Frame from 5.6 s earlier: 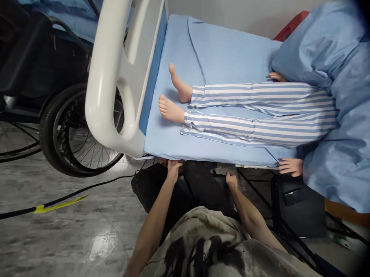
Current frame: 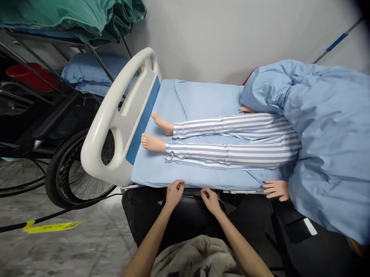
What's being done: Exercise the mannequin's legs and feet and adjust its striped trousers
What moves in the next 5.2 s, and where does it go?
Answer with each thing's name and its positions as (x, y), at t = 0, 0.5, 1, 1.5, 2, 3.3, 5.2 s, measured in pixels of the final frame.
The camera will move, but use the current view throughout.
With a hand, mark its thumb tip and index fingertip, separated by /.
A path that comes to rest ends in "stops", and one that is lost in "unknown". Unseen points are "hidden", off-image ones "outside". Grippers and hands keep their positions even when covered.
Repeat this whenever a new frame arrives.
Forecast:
mannequin leg in striped trousers: (220, 125) (220, 125) (220, 125) (220, 125) (221, 123) (219, 121) (224, 117)
left hand: (183, 186)/(185, 184) (186, 145)/(185, 145) (174, 156)/(170, 155) (172, 154)/(169, 150) (174, 128)/(174, 130) unknown
right hand: (202, 192)/(200, 193) (193, 140)/(197, 142) (193, 141)/(197, 143) (190, 134)/(189, 128) (180, 130)/(181, 124) (179, 122)/(178, 115) (206, 123)/(206, 107)

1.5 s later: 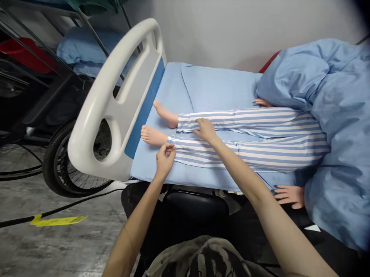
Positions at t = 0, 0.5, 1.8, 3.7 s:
mannequin leg in striped trousers: (231, 120) (232, 119) (230, 116) (235, 111)
left hand: (176, 153)/(173, 148) (178, 122)/(179, 124) unknown
right hand: (196, 130)/(196, 123) (186, 125)/(187, 117) (185, 115)/(184, 107) (215, 118)/(217, 99)

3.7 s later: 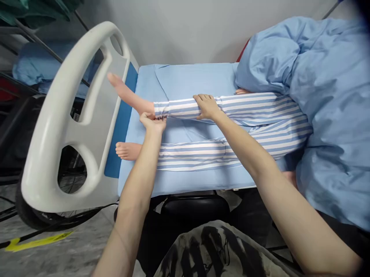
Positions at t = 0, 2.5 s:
mannequin leg in striped trousers: (217, 106) (213, 113)
right hand: (196, 117)/(194, 98) (191, 122)/(190, 105)

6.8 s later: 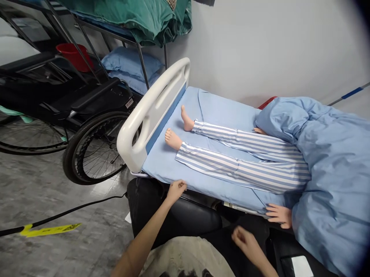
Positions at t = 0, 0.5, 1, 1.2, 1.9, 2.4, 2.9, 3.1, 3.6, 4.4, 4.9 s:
mannequin leg in striped trousers: (234, 169) (233, 168) (235, 165) (236, 166) (267, 155) (244, 158) (235, 169) (235, 168) (259, 152) (244, 157) (236, 168)
left hand: (185, 185)/(186, 186) (187, 158)/(186, 156) (186, 160)/(187, 158) (186, 149)/(188, 149) (219, 110)/(231, 112) (191, 135)/(196, 136) (185, 159)/(185, 157) (186, 159)/(186, 157) (226, 107)/(229, 109) (189, 153)/(189, 151) (185, 161)/(187, 154)
right hand: (236, 222)/(239, 227) (195, 157)/(197, 147) (196, 157)/(198, 149) (196, 156)/(199, 147) (247, 135)/(250, 117) (217, 152)/(217, 136) (205, 165)/(204, 154) (205, 166)/(204, 154) (240, 136)/(243, 117) (215, 153)/(216, 136) (204, 167)/(204, 155)

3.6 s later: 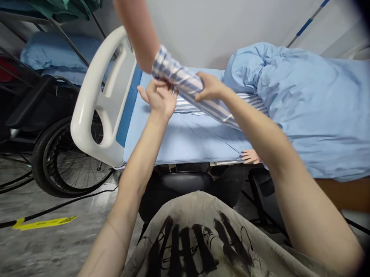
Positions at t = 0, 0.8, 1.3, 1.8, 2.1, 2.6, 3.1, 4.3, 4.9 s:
mannequin leg in striped trousers: (220, 110) (212, 120) (209, 133) (210, 134) (216, 124) (225, 103) (207, 133) stops
left hand: (162, 71)/(166, 73) (160, 133)/(160, 131) (160, 141)/(161, 135) (161, 139)/(162, 133) (157, 124)/(156, 115) (163, 65)/(171, 55) unknown
right hand: (195, 99)/(194, 80) (183, 124)/(180, 108) (181, 141)/(178, 131) (182, 140)/(179, 129) (182, 127)/(179, 112) (200, 88)/(204, 72) (178, 138)/(177, 127) (178, 141)/(178, 131) (178, 141)/(178, 131)

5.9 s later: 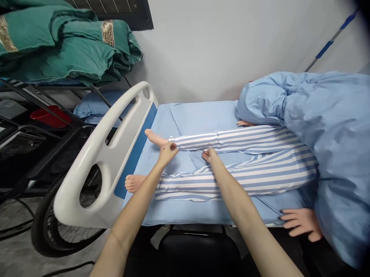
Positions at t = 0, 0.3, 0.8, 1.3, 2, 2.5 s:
mannequin leg in striped trousers: (215, 141) (214, 138) (215, 133) (215, 136) (234, 114) (232, 115)
left hand: (178, 150)/(177, 146) (175, 135)/(172, 134) (174, 130)/(169, 129) (169, 147)/(168, 139) (189, 145)/(184, 140) (184, 142)/(179, 138)
right hand: (207, 143)/(207, 145) (209, 145)/(209, 144) (201, 145)/(202, 144) (226, 138)/(219, 132) (263, 120)/(245, 110) (258, 117)/(242, 110)

